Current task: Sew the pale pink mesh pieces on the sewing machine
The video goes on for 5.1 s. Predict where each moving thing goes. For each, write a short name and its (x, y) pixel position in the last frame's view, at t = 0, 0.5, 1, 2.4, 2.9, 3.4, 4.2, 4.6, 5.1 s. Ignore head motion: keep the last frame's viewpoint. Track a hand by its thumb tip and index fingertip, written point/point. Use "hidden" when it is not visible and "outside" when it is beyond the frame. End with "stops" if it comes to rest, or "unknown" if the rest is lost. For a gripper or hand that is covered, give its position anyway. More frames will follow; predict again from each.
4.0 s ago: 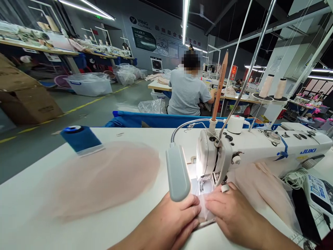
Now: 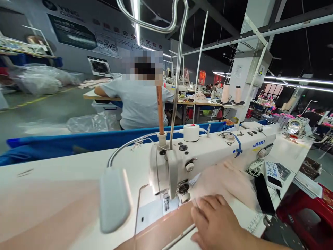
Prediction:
pale pink mesh piece: hidden hidden outside (164, 240) (164, 243) (165, 242) (171, 236) (174, 232) (173, 235)

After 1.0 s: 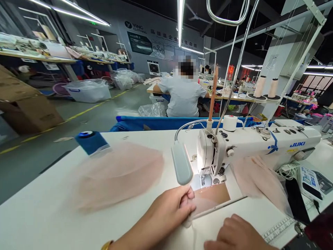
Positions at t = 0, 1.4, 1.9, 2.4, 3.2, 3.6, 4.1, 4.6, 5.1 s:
pale pink mesh piece: (197, 210) (202, 203) (202, 205) (202, 205) (205, 202) (207, 200) (206, 202) (203, 188) (202, 190)
left hand: (192, 206)/(189, 204) (200, 200)/(194, 206) (201, 200)/(192, 210) (201, 200)/(193, 213) (197, 200)/(202, 202) (198, 199)/(204, 194) (193, 239)/(206, 198) (196, 192)/(201, 192) (205, 189)/(199, 204)
right hand: outside/(206, 247) (203, 199)/(206, 203) (207, 198)/(208, 204) (207, 200)/(209, 203) (212, 195)/(207, 203) (212, 187)/(205, 190) (207, 214)/(206, 203) (213, 183)/(207, 190) (211, 183)/(211, 197)

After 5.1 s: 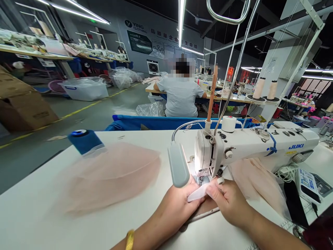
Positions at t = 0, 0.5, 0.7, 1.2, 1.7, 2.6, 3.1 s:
pale pink mesh piece: (199, 193) (202, 211) (203, 211) (200, 207) (198, 191) (197, 194) (199, 196)
left hand: (203, 192)/(196, 207) (196, 208)/(198, 216) (194, 208)/(201, 216) (193, 198)/(198, 206) (197, 193)/(198, 198) (200, 192)/(198, 204) (201, 192)/(191, 202)
right hand: (209, 186)/(208, 200) (197, 231)/(214, 224) (195, 243)/(214, 222) (199, 219)/(208, 208) (208, 185)/(205, 199) (208, 189)/(205, 200) (213, 193)/(205, 196)

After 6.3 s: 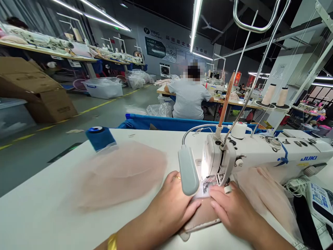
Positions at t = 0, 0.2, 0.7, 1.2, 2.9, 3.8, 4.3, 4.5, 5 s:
pale pink mesh piece: (202, 193) (204, 211) (206, 209) (206, 208) (205, 197) (204, 194) (205, 190) (203, 190) (187, 207)
left hand: (194, 197)/(199, 192) (199, 237)/(200, 232) (196, 208)/(198, 222) (195, 203)/(201, 210) (196, 201)/(198, 214) (195, 198)/(199, 208) (194, 194)/(202, 192) (194, 194)/(198, 185) (178, 195)/(180, 194)
right hand: (215, 203)/(207, 200) (214, 215)/(201, 208) (218, 214)/(215, 221) (221, 210)/(215, 214) (218, 208)/(210, 211) (217, 203)/(210, 206) (216, 199)/(207, 194) (217, 198)/(209, 196) (194, 243)/(187, 242)

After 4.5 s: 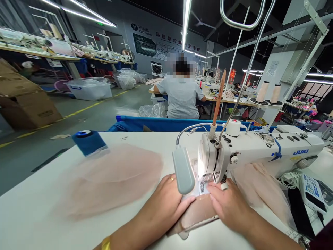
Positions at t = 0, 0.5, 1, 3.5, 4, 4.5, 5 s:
pale pink mesh piece: (200, 189) (185, 207) (194, 213) (205, 212) (205, 211) (207, 208) (204, 213)
left hand: (191, 193)/(195, 184) (175, 195)/(177, 194) (183, 198)/(184, 209) (195, 207)/(199, 220) (196, 205)/(199, 211) (199, 202)/(202, 203) (195, 208)/(200, 218)
right hand: (214, 196)/(206, 194) (194, 241)/(186, 241) outside/(201, 232) (208, 200)/(210, 203) (211, 202)/(203, 204) (214, 196)/(206, 199) (201, 240)/(212, 224)

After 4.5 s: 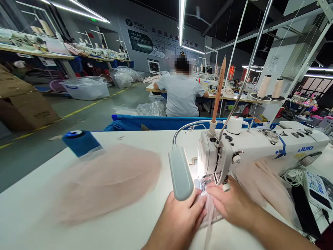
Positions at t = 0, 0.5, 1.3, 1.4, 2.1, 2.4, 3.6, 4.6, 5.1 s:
pale pink mesh piece: (209, 208) (206, 213) (211, 203) (210, 209) (206, 210) (205, 210) (204, 199) (205, 207) (205, 206)
left hand: (200, 202)/(204, 203) (196, 208)/(202, 218) (199, 199)/(198, 212) (197, 206)/(197, 219) (194, 208)/(201, 217) (194, 205)/(202, 213) (193, 194)/(198, 186) (197, 213)/(198, 227) (200, 215)/(204, 225)
right hand: (216, 195)/(207, 198) (203, 242)/(214, 225) (217, 192)/(219, 204) (214, 205)/(220, 217) (207, 234)/(217, 220) (207, 225)/(211, 217) (209, 205)/(208, 195) (216, 214)/(211, 217) (216, 211)/(208, 213)

